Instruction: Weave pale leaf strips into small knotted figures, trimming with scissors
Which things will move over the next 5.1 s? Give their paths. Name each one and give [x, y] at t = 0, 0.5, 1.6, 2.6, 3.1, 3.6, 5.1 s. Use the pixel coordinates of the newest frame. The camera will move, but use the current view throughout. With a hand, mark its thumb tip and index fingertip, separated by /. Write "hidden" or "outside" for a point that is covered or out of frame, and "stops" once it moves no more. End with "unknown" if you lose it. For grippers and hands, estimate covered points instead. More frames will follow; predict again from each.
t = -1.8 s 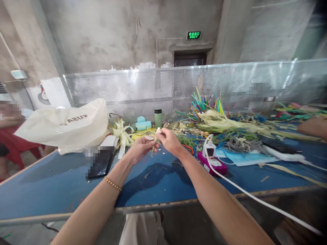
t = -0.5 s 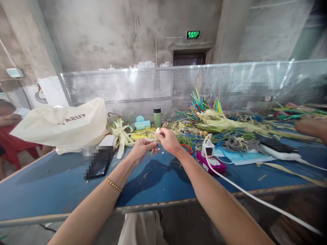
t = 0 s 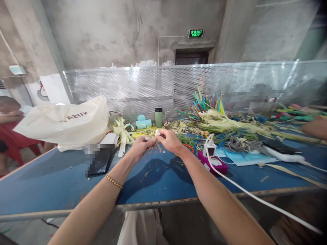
small knotted pale leaf figure: [156, 138] [154, 139] [155, 140] [137, 129] [136, 126] [138, 128] [144, 133]
left hand: [158, 141]/[155, 145] [157, 142]/[154, 143] [157, 143]/[154, 146] [140, 130]/[138, 130] [139, 129]/[139, 129] [140, 129]/[140, 130] [146, 135]/[145, 136]
right hand: [156, 136]/[159, 140] [155, 137]/[158, 140] [153, 138]/[159, 142] [172, 123]/[171, 126] [170, 128]/[168, 127] [169, 126]/[169, 127] [166, 147]/[165, 150]

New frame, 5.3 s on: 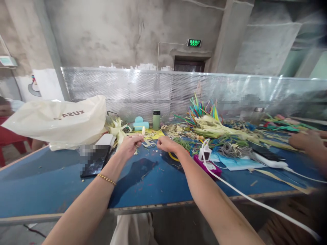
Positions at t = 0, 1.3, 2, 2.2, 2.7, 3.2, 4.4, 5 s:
small knotted pale leaf figure: [143, 135] [146, 139] [152, 144] [149, 140] [146, 140] [146, 138] [149, 139] [147, 137]
left hand: [145, 137]/[143, 138] [146, 141]/[145, 142] [152, 147]/[151, 147] [149, 141]/[146, 144] [146, 140]/[143, 143] [145, 138]/[144, 139] [149, 145]/[147, 150] [147, 137]/[145, 141]
right hand: [160, 147]/[159, 150] [154, 139]/[153, 142] [152, 140]/[153, 141] [152, 142]/[152, 144] [152, 140]/[151, 144] [151, 138]/[148, 139] [150, 139]/[149, 142] [148, 141]/[151, 144]

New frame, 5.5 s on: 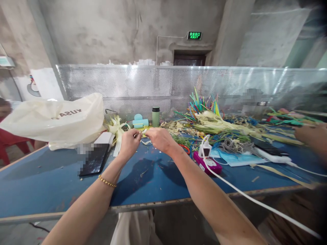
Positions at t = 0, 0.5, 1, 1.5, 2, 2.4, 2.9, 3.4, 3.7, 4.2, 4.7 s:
small knotted pale leaf figure: [143, 133] [153, 142] [145, 132] [143, 134] [150, 138] [149, 135] [145, 131] [144, 131] [147, 132] [151, 129] [154, 130]
left hand: [141, 134]/[141, 139] [154, 142]/[152, 144] [146, 133]/[145, 133] [143, 135]/[144, 137] [150, 144]/[149, 148] [149, 136]/[148, 132] [145, 132]/[143, 133] [145, 133]/[144, 134] [149, 134]/[147, 134] [147, 132]/[147, 138] [142, 130]/[142, 132]
right hand: [149, 136]/[147, 139] [151, 135]/[152, 136] [148, 135]/[146, 138] [146, 136]/[145, 139] [149, 135]/[150, 138] [147, 135]/[147, 136] [148, 135]/[147, 139] [146, 132]/[145, 132] [146, 132]/[148, 134] [153, 123]/[156, 127] [157, 129]/[159, 132]

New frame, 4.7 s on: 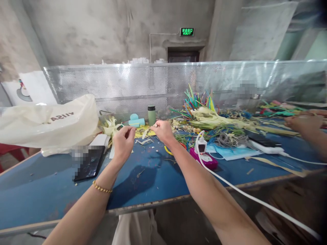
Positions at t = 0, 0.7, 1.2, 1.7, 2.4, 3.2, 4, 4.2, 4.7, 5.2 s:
small knotted pale leaf figure: [150, 129] [145, 133] [142, 144] [143, 153] stops
left hand: [136, 129]/[137, 132] [143, 136]/[143, 138] [141, 137]/[142, 140] [145, 147]/[143, 151] [145, 149]/[142, 152] [144, 151]/[142, 152] [143, 152]/[142, 153] [143, 153]/[141, 151] [140, 152]/[142, 150] [138, 150]/[141, 150]
right hand: [153, 128]/[154, 131] [147, 132]/[148, 136] [142, 141]/[144, 142] [145, 150]/[143, 151] [152, 150]/[151, 151] [145, 144]/[147, 147] [146, 151]/[145, 153] [146, 153]/[145, 154] [146, 151]/[145, 153] [145, 151]/[142, 152]

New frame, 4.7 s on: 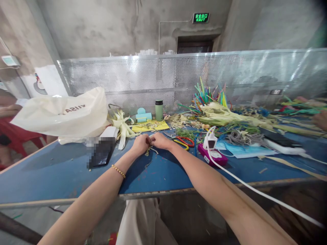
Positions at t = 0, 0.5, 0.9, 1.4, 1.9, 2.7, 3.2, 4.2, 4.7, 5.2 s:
left hand: [148, 145]/[150, 144] [145, 143]/[148, 143] [146, 144]/[149, 143] [146, 143]/[149, 143] [146, 143]/[149, 143] [144, 145]/[144, 146] [148, 141]/[145, 141] stops
right hand: [153, 145]/[152, 146] [152, 144]/[150, 146] [152, 144]/[150, 144] [152, 144]/[150, 145] [153, 144]/[151, 144] [156, 144]/[154, 145] [154, 143]/[153, 145] [151, 142]/[152, 145] [144, 145]/[147, 146] [149, 145]/[148, 145]

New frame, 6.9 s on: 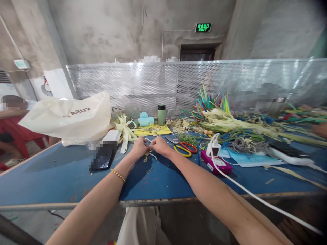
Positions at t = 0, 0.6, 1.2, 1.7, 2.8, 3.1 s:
right hand: [151, 148]/[150, 149] [151, 147]/[151, 149] [149, 148]/[149, 149] [150, 148]/[150, 150] [155, 148]/[154, 149] [157, 147]/[155, 148]

